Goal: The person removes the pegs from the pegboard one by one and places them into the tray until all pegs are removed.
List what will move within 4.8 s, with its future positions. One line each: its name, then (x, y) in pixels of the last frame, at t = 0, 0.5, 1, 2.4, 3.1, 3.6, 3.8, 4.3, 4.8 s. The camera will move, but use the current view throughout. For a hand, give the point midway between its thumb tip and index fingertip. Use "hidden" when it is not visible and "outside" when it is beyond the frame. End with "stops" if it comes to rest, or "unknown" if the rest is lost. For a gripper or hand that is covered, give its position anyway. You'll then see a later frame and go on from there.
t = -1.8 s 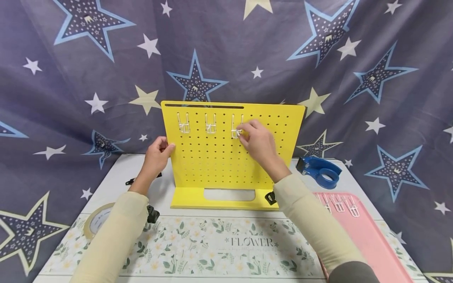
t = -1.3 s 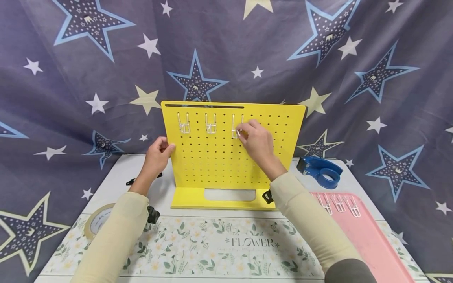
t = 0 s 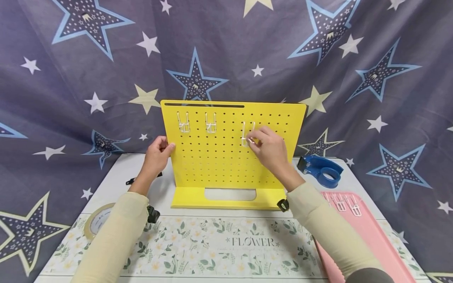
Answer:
white wire peg hook: (248, 135) (267, 148) (289, 168) (323, 230) (325, 233) stops
right hand: (243, 138) (262, 151) (285, 170) (316, 228) (316, 231) (323, 224) (324, 213) (309, 188) (283, 170)

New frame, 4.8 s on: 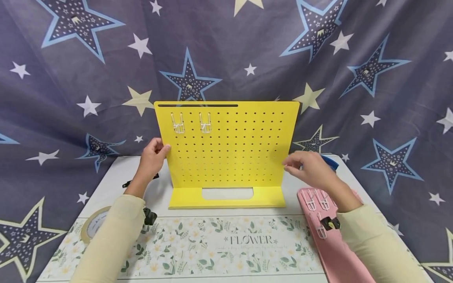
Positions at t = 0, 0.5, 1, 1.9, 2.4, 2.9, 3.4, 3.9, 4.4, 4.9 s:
white wire peg hook: (205, 124) (205, 124) (205, 124) (204, 124) (204, 124) (204, 124) (213, 127) (232, 143) (272, 160) (312, 182)
right hand: (279, 167) (250, 144) (222, 132) (200, 124) (201, 124) (201, 124) (209, 128) (229, 144) (268, 161) (306, 181)

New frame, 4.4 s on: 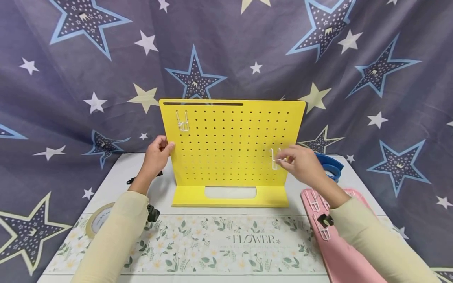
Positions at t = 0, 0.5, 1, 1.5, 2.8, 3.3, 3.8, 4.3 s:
white wire peg hook: (276, 160) (316, 183) (342, 207) (342, 223) (336, 226) stops
right hand: (272, 161) (310, 182) (336, 205) (335, 220) (330, 224) (337, 207) (326, 186) (289, 165)

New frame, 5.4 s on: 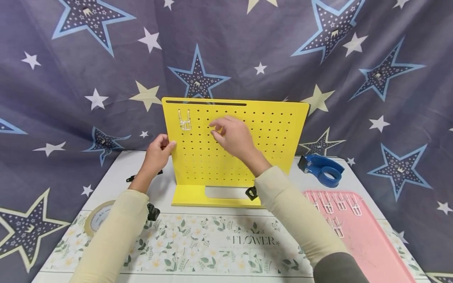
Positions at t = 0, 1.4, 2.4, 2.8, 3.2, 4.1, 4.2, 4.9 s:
white wire peg hook: (185, 121) (183, 121) (191, 126) (209, 133) (241, 141) (307, 159) (313, 163) (353, 197)
right hand: (207, 129) (182, 120) (188, 126) (207, 134) (238, 142) (306, 160) (312, 163) (349, 195)

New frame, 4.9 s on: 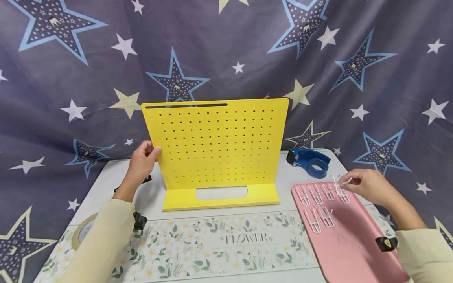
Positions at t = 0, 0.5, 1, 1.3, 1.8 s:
white wire peg hook: (340, 186) (341, 210) stops
right hand: (335, 185) (334, 208) stops

